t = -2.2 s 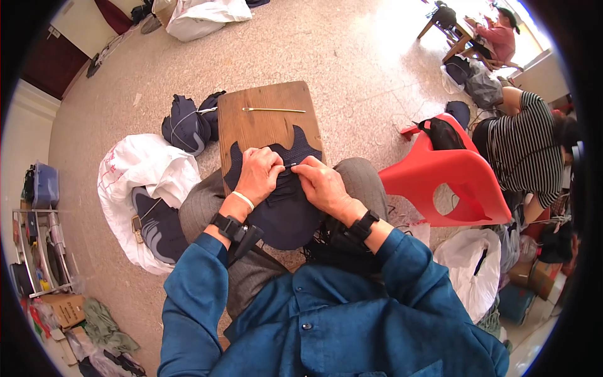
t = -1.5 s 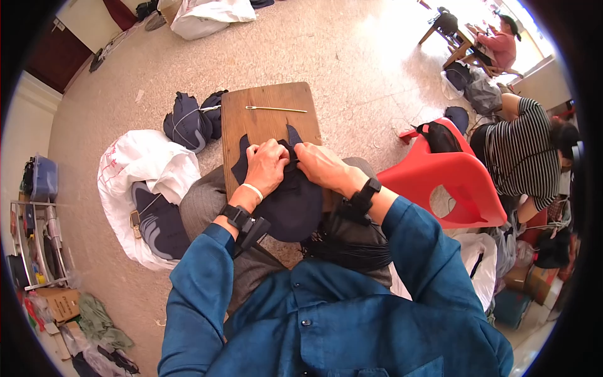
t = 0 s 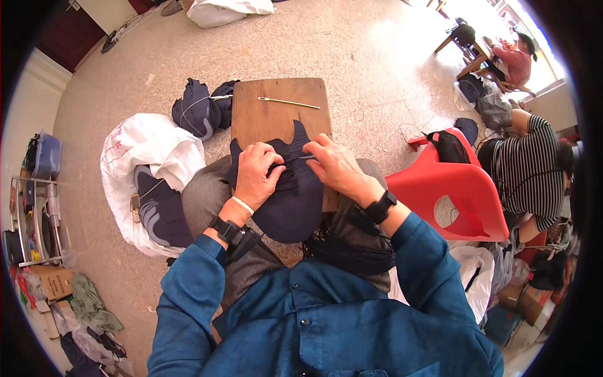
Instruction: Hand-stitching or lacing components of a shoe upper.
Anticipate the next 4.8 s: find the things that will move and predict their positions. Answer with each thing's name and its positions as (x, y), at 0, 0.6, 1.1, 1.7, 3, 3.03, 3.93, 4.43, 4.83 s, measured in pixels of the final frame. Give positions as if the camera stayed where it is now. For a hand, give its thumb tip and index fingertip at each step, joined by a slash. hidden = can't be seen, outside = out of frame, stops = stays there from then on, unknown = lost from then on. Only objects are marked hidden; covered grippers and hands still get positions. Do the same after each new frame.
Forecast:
left hand: (281, 166)/(279, 161) (284, 165)/(283, 162) (277, 166)/(278, 159) (263, 170)/(263, 162) (269, 174)/(270, 155) (269, 178)/(270, 157) (265, 170)/(262, 164) (263, 179)/(266, 160) (269, 182)/(271, 163)
right hand: (310, 161)/(312, 154) (310, 152)/(313, 151) (306, 151)/(301, 153) (308, 169)/(309, 167) (316, 157)/(312, 156) (318, 156)/(313, 155) (286, 176)/(287, 172) (277, 176)/(278, 174) (304, 179)/(307, 177)

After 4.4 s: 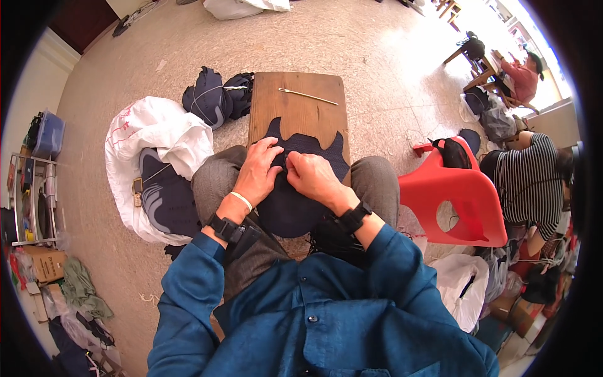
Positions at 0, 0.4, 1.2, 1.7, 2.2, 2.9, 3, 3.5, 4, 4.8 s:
navy shoe upper with black lacing: (290, 187) (295, 182) (295, 173) (295, 173) (295, 173) (125, 216) (105, 229) (160, 275) (187, 254) (177, 259)
short metal lacing needle: hidden hidden hidden hidden hidden hidden hidden (308, 178) (307, 161) (307, 154)
left hand: (276, 169)/(281, 150) (282, 171)/(286, 153) (281, 178)/(294, 179) (275, 206)/(291, 204) (282, 229)/(289, 229) (130, 227)/(133, 241) (115, 246)/(120, 264) (151, 278)/(158, 285) (221, 246)/(222, 247) (203, 228)/(200, 231)
right hand: (291, 167)/(292, 165) (317, 172)/(321, 170) (328, 161)/(317, 168) (279, 232)/(274, 229) (334, 206)/(327, 204) (338, 190)/(332, 193) (333, 189)/(327, 191) (318, 189)/(313, 193) (312, 174)/(307, 179) (312, 169)/(315, 167)

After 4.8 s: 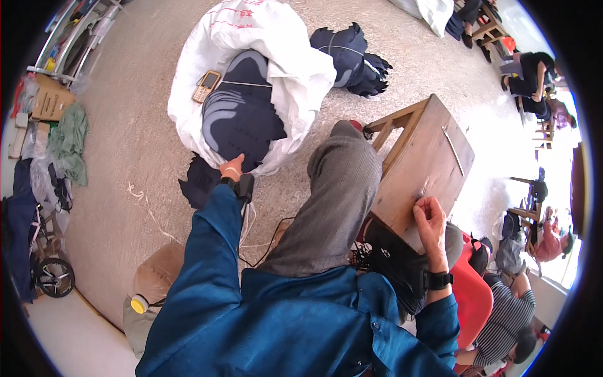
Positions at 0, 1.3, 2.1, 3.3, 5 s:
navy shoe upper without lacing: (241, 113) (279, 124) (451, 234) (442, 210) (432, 200)
left hand: (244, 161)/(237, 161) (251, 99)/(252, 98) (406, 234)/(407, 226) (399, 177)/(403, 161) (392, 285)/(388, 282)
right hand: (416, 207)/(418, 208) (415, 200)/(416, 202) (433, 230)/(433, 222) (410, 236)/(418, 224) (401, 306)/(396, 298)

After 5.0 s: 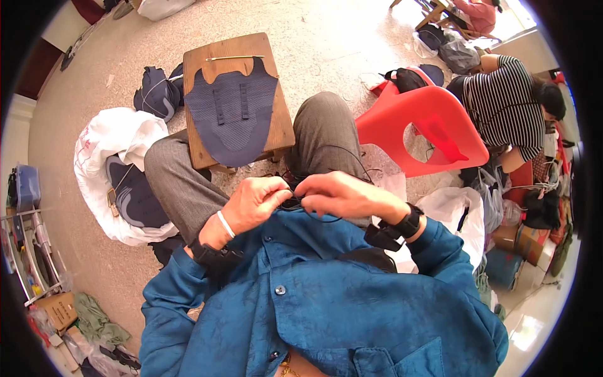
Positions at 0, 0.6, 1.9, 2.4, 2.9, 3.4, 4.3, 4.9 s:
single black lace cord: (294, 196) (296, 201) (368, 126) (315, 151) (251, 149) (220, 127) (273, 156) (240, 146)
left hand: (286, 194)/(284, 195) (290, 200)/(288, 197) (278, 144)/(278, 130) (314, 141)/(319, 150) (144, 121)/(161, 127) (240, 160)/(243, 155) (232, 156)/(243, 152) (242, 163)/(251, 158)
right hand: (310, 202)/(305, 200) (300, 210)/(299, 219) (368, 111)/(352, 102) (345, 157)/(333, 154) (346, 176)/(338, 183) (288, 179)/(286, 179) (343, 105)/(342, 120) (266, 154)/(265, 156)

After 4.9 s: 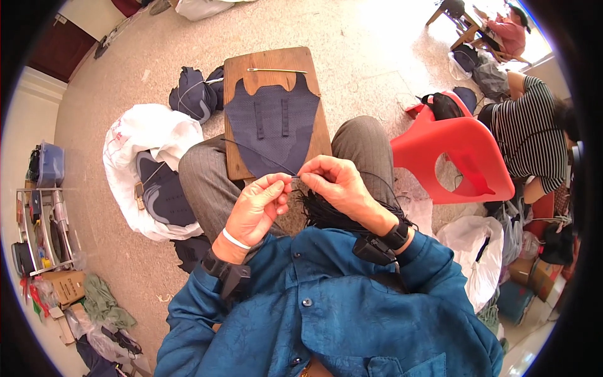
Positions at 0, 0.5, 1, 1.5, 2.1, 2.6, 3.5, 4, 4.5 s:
single black lace cord: (278, 164) (277, 163) (277, 165) (279, 164) (278, 168) (279, 169) (332, 183) (323, 187) (312, 208)
short metal lacing needle: (296, 176) (294, 179) (293, 186) (298, 188) (297, 190) (298, 190) hidden hidden hidden
left hand: (279, 182)/(288, 177) (284, 186)/(288, 180) (287, 187)/(291, 184) (289, 189)/(293, 186) (290, 191)/(293, 186) (293, 191)/(295, 187) (255, 206)/(263, 191) (281, 208)/(293, 205) (286, 210)/(294, 208)
right hand: (304, 175)/(302, 177) (300, 183)/(300, 182) (304, 187)/(303, 184) (306, 190)/(306, 185) (304, 192)/(303, 188) (303, 192)/(303, 190) (411, 126)/(404, 117) (372, 154)/(363, 145) (332, 212)/(330, 210)

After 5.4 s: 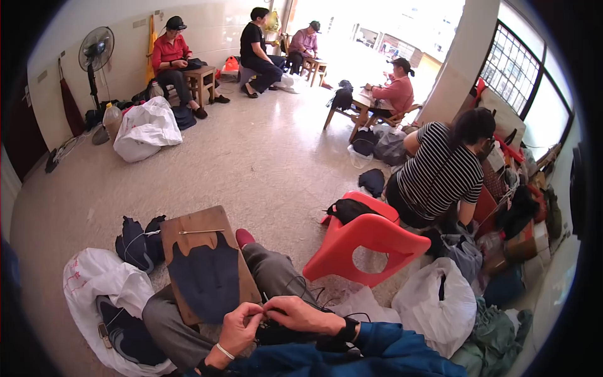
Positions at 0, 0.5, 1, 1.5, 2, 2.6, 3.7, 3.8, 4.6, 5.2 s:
single black lace cord: (266, 302) (256, 316) (243, 290) stops
left hand: (261, 314)/(263, 311) (250, 318)/(251, 316) (235, 309)/(239, 306) (218, 308)/(214, 295) (229, 311)/(232, 307) (216, 313)/(217, 309) (222, 315)/(221, 313) stops
right hand: (269, 313)/(263, 308) (259, 324)/(256, 319) (246, 315)/(246, 316) (237, 314)/(236, 315) stops

